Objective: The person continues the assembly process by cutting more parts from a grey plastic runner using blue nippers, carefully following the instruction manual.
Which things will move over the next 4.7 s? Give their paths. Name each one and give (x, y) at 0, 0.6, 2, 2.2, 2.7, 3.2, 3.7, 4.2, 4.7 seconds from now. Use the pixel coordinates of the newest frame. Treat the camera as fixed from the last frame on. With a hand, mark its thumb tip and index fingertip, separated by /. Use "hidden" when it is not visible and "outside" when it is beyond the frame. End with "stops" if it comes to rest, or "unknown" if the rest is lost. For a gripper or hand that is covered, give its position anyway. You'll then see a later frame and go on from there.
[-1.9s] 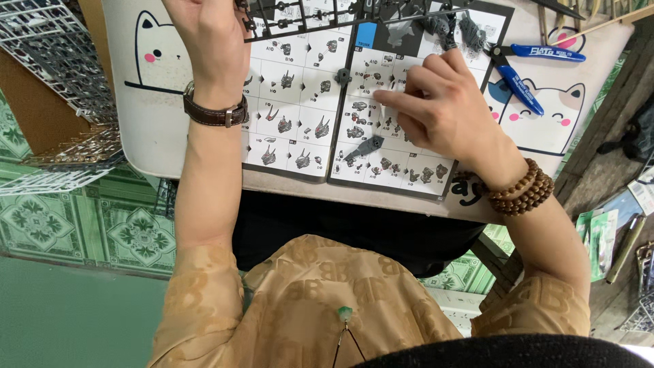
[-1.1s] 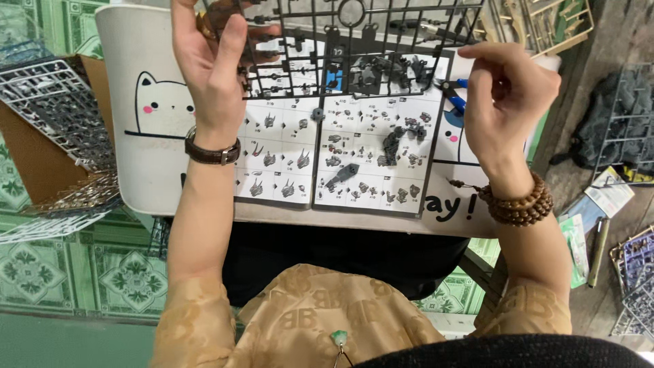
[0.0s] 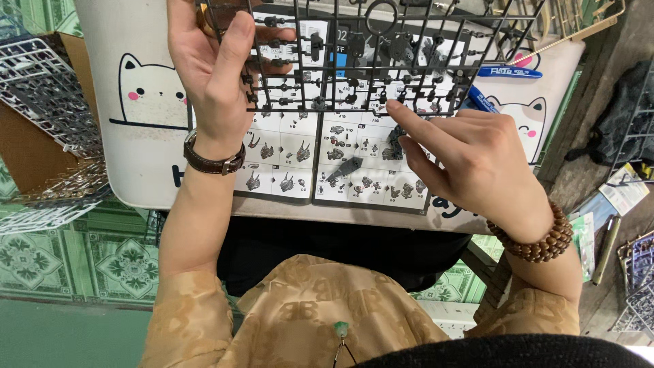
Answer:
grey plastic parts runner: (363, 36) (363, 40) (371, 42) (368, 39) (359, 39) (362, 43) (348, 40) (351, 48) (207, 22)
left hand: (246, 21)/outside (250, 22)/outside (257, 25)/outside (248, 25)/outside (239, 19)/outside (237, 18)/outside (228, 12)/outside (315, 78)/(324, 23) (277, 35)/(292, 28)
right hand: (406, 134)/(391, 105) (407, 130)/(396, 91) (396, 137)/(392, 91) (399, 138)/(399, 92) (470, 126)/(439, 113) (484, 135)/(451, 122) (476, 82)/(475, 90) (465, 64)/(446, 92) (503, 40)/(509, 47)

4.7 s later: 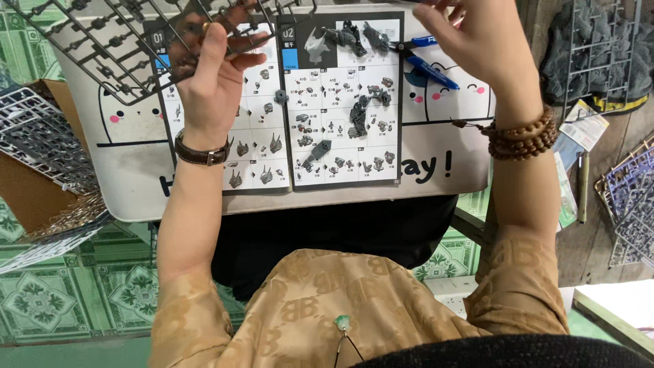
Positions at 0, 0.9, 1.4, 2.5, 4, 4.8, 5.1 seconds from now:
grey plastic parts runner: (158, 29) (208, 28) (216, 26) (223, 40) (167, 77) (182, 75) (184, 77)
blue-handled nippers: (421, 57) (432, 63) (442, 52) (383, 77) (367, 111) (334, 81) (325, 83)
left hand: (221, 31)/(234, 24) (252, 53)/(276, 39) (259, 61)/(273, 28) (273, 73)/(271, 39) (236, 48)/(262, 42) (252, 57)/(263, 34) (257, 63)/(267, 36)
right hand: (423, 4)/(430, 8) (426, 80)/(433, 50) (444, 60)/(425, 38) (399, 83)/(369, 85) (380, 126)/(362, 78) (331, 99)/(342, 55) (321, 98)/(332, 62)

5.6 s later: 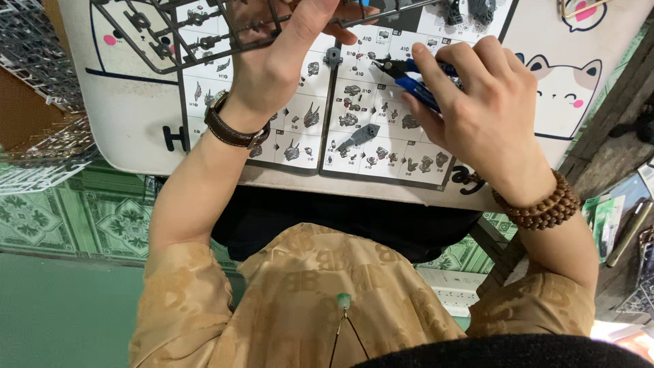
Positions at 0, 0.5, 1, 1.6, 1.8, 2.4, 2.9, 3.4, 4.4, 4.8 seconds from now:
grey plastic parts runner: (220, 20) (221, 21) (222, 23) (223, 25) (222, 27) (222, 28) (225, 18) outside outside outside
blue-handled nippers: (411, 78) (414, 85) (399, 87) (409, 75) (408, 84) (410, 67) (453, 68) (529, 58) (537, 63) (562, 78)
left hand: (326, 17)/outside (332, 2)/outside (331, 2)/outside (326, 18)/outside (326, 19)/outside (327, 26)/outside (340, 5)/outside (340, 29)/outside (312, 51)/outside (325, 29)/outside
right hand: (396, 87)/(419, 49) (399, 89)/(421, 58) (387, 96)/(409, 60) (394, 85)/(421, 50) (395, 91)/(417, 56) (395, 76)/(422, 40) (436, 77)/(458, 39) (558, 87)/(540, 135) (560, 75)/(525, 128) (587, 84)/(537, 127)

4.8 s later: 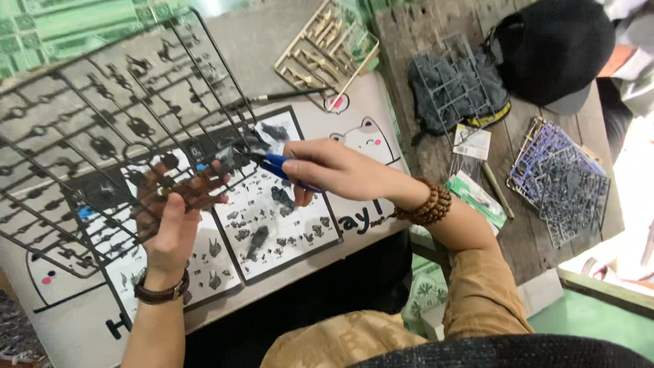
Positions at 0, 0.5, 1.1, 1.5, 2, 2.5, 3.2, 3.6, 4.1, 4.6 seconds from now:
grey plastic parts runner: (118, 138) (114, 137) (122, 136) (121, 134) (130, 131) (149, 143) (161, 164) (164, 171) (164, 173) (169, 174)
blue-handled nippers: (276, 165) (274, 170) (281, 158) (271, 158) (276, 171) (278, 173) (276, 182) (275, 194) (290, 177) (300, 181)
left hand: (173, 198)/(168, 163) (189, 190)/(175, 149) (199, 192)/(184, 153) (199, 192)/(182, 156) (206, 191)/(194, 156) (199, 191)/(203, 156) (189, 201)/(196, 156) (196, 202)/(204, 158) (186, 199)/(202, 161) (190, 198)/(198, 160)
right hand: (283, 163)/(293, 187) (284, 176)/(289, 190) (292, 153)/(297, 178) (287, 153)/(286, 176) (285, 161)/(300, 187) (285, 162)/(296, 192) (288, 176)/(301, 193) (280, 184)/(306, 204) (298, 169)/(325, 190) (305, 168)/(333, 191)

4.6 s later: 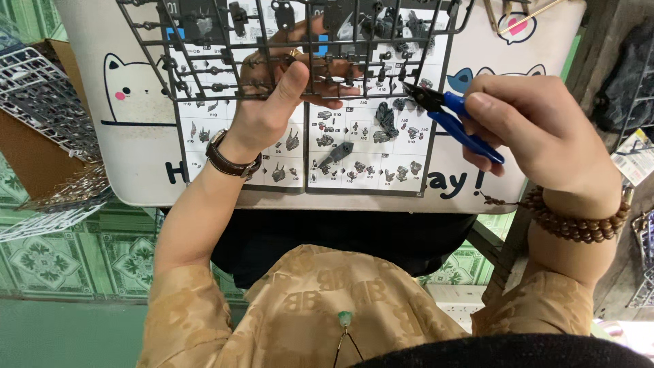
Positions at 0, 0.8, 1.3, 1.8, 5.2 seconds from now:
grey plastic parts runner: (286, 29) (259, 47) (249, 62) (238, 53) (211, 81)
blue-handled nippers: (448, 111) (419, 110) (420, 109) (447, 137) (372, 116)
left hand: (303, 74)/(324, 24) (317, 91)/(327, 41) (329, 109)/(336, 61) (236, 55)/(261, 23) (261, 70)/(308, 49)
right hand: (468, 97)/(483, 144) (435, 109)/(448, 146) (437, 109)/(443, 142) (471, 137)/(468, 172) (375, 125)/(387, 119)

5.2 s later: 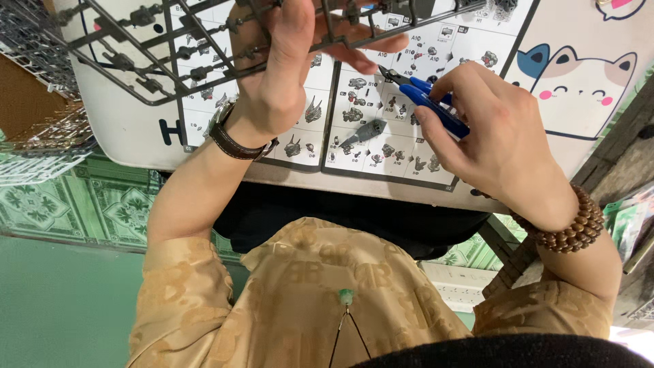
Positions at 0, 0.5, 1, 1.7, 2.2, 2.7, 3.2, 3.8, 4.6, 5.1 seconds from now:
grey plastic parts runner: (225, 29) (204, 34) (231, 26) (269, 13) (295, 22) (309, 25) (326, 25) (312, 12) (305, 18) (270, 39)
blue-handled nippers: (420, 93) (426, 88) (463, 80) (492, 138) (480, 144) (482, 147) (488, 136) (511, 141) (500, 146) (491, 141)
left hand: (303, 22)/outside outside unknown
right hand: (422, 107)/(439, 101) (431, 99)/(450, 97) (467, 82)/(477, 96) (539, 150)/(510, 164) (523, 150)/(505, 181) (528, 143)/(526, 182) (538, 134)/(529, 178) (564, 145)/(535, 177) (552, 150)/(529, 185) (536, 147)/(517, 182)

